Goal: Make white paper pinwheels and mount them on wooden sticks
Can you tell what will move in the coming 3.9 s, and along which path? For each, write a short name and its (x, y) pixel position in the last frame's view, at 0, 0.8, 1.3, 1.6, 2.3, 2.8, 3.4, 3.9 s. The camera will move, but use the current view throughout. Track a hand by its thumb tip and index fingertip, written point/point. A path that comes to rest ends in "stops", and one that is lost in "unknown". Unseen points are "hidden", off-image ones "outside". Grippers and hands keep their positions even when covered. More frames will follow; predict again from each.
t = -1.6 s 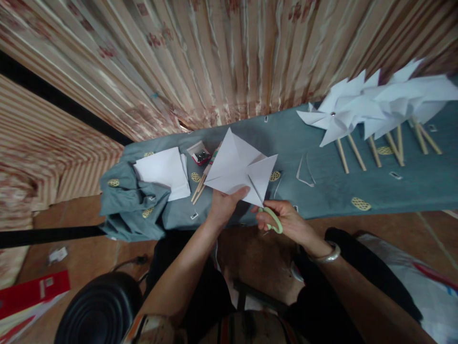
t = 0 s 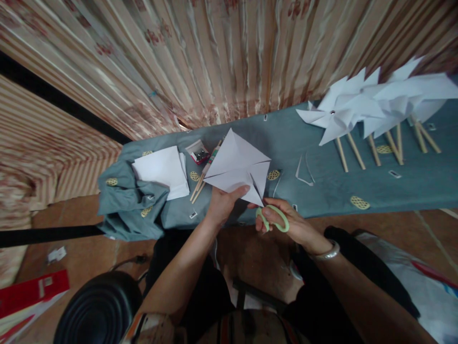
green-handled scissors: (264, 207) (263, 207) (264, 206) (263, 205) (264, 205) (263, 206) (265, 209) (296, 190)
left hand: (249, 186)/(242, 176) (246, 185)/(240, 173) (249, 187)/(240, 174) (247, 185)/(240, 172) (248, 189)/(242, 181) (249, 188)/(241, 178) (248, 187)/(240, 175) (242, 183)/(233, 170)
right hand: (259, 210)/(251, 213) (257, 214)/(253, 220) (258, 214)/(255, 220) (258, 213)/(254, 220) (254, 219)/(260, 217) (252, 219)/(256, 218) (256, 217)/(256, 218) (290, 201)/(297, 186)

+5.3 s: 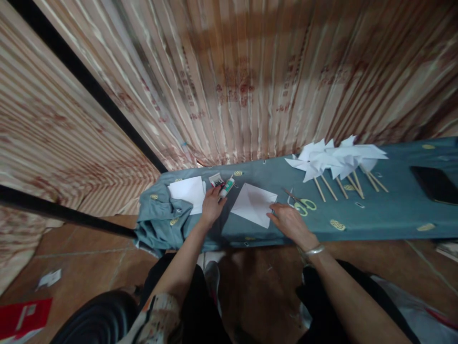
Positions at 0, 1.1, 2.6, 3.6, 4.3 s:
green and white glue stick: (227, 188) (265, 206) (267, 188) (260, 191) (257, 192)
white glue stick cap: (222, 195) (249, 214) (231, 196) stops
left hand: (224, 198)/(223, 188) (255, 217)/(255, 214) (258, 222)/(259, 207) stops
right hand: (270, 213)/(269, 209) (265, 205)/(265, 209) (262, 192)/(264, 193) (254, 197)/(259, 198) (252, 198)/(257, 200)

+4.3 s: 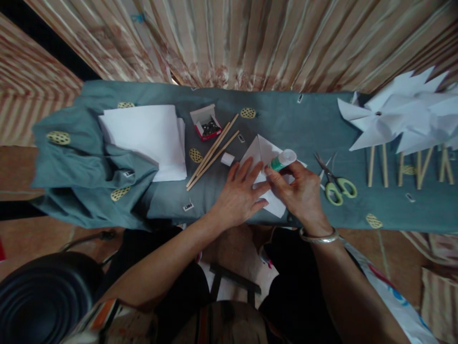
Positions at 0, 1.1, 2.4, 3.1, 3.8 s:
green and white glue stick: (281, 161) (282, 173) (291, 166) (297, 160) (291, 159)
right hand: (268, 170)/(272, 171) (272, 182)/(271, 175) (276, 176)/(278, 172) (286, 164)/(285, 167) (277, 166)/(279, 169)

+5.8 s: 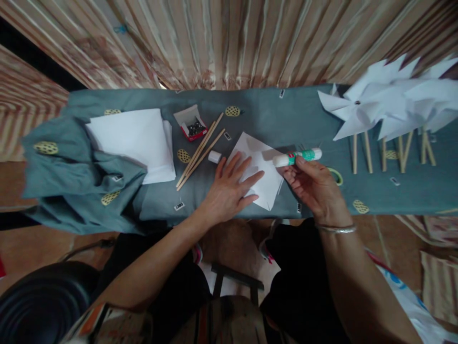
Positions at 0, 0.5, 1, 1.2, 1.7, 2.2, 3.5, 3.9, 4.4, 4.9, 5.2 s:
green and white glue stick: (298, 158) (297, 161) (278, 166) (276, 169) (275, 170) (267, 173) (214, 161) stops
white glue stick cap: (215, 157) (215, 157) (237, 169) (241, 169) (245, 171) (242, 176) (200, 175) stops
left hand: (255, 198)/(262, 175) (210, 167)/(220, 152) (240, 178)/(241, 166) (246, 179)/(246, 166) (250, 180)/(248, 167) (249, 184)/(249, 171) (250, 202)/(255, 191) (251, 197)/(253, 192) (252, 196)/(258, 186) (251, 194)/(255, 189) (250, 192)/(255, 188)
right hand: (295, 157)/(294, 160) (300, 157)/(296, 159) (282, 168)/(277, 166) (279, 171)/(276, 166) (278, 173)/(276, 168) (269, 177)/(266, 174) (277, 192)/(264, 184) (276, 195)/(261, 184) (263, 183)/(259, 184) (264, 182)/(259, 180) (268, 183)/(257, 177)

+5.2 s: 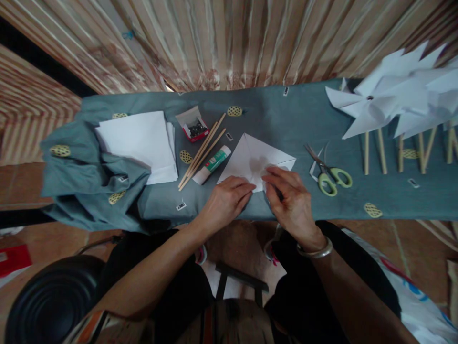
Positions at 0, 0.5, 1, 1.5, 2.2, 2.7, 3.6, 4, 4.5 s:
white paper square with diagonal cuts: (256, 167) (256, 167) (258, 166) (263, 173) (277, 181) (278, 179) (277, 174) (275, 172) (274, 171)
left hand: (251, 193)/(257, 190) (251, 192)/(256, 189) (251, 194)/(256, 190) (253, 195)/(256, 189) (275, 213)/(273, 200) (260, 201)/(258, 199) (264, 206)/(275, 194) (267, 202)/(272, 196) (266, 201)/(272, 195)
right hand: (269, 185)/(258, 178) (266, 187)/(249, 173) (271, 185)/(255, 169) (288, 161)/(289, 147) (307, 179)/(307, 169) (310, 187)/(312, 168) (286, 188)/(278, 186) (279, 183)/(274, 179) (276, 185)/(271, 181)

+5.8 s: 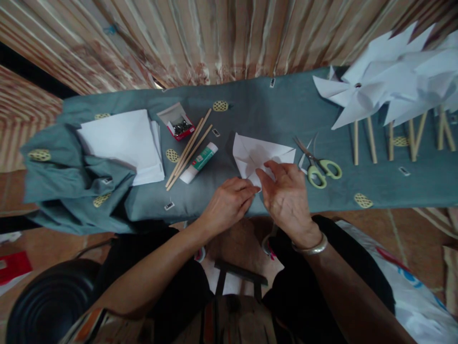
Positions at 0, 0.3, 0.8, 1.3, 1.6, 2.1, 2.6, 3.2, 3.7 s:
white paper square with diagonal cuts: (260, 166) (258, 165) (261, 165) (260, 169) (260, 168) (266, 175) (266, 175) (262, 172) (262, 172)
left hand: (254, 196)/(260, 192) (254, 196)/(258, 195) (256, 197)/(258, 193) (243, 189)/(250, 185) (232, 175)/(243, 172) (266, 209)/(264, 199) (261, 203)/(262, 199) (260, 207)/(272, 199) (262, 207)/(269, 200)
right hand: (262, 181)/(257, 172) (259, 183)/(253, 174) (273, 173)/(261, 161) (284, 152)/(282, 141) (291, 161)/(289, 152) (294, 180)/(294, 170) (292, 191)/(282, 183) (272, 180)/(270, 183) (271, 180)/(270, 181)

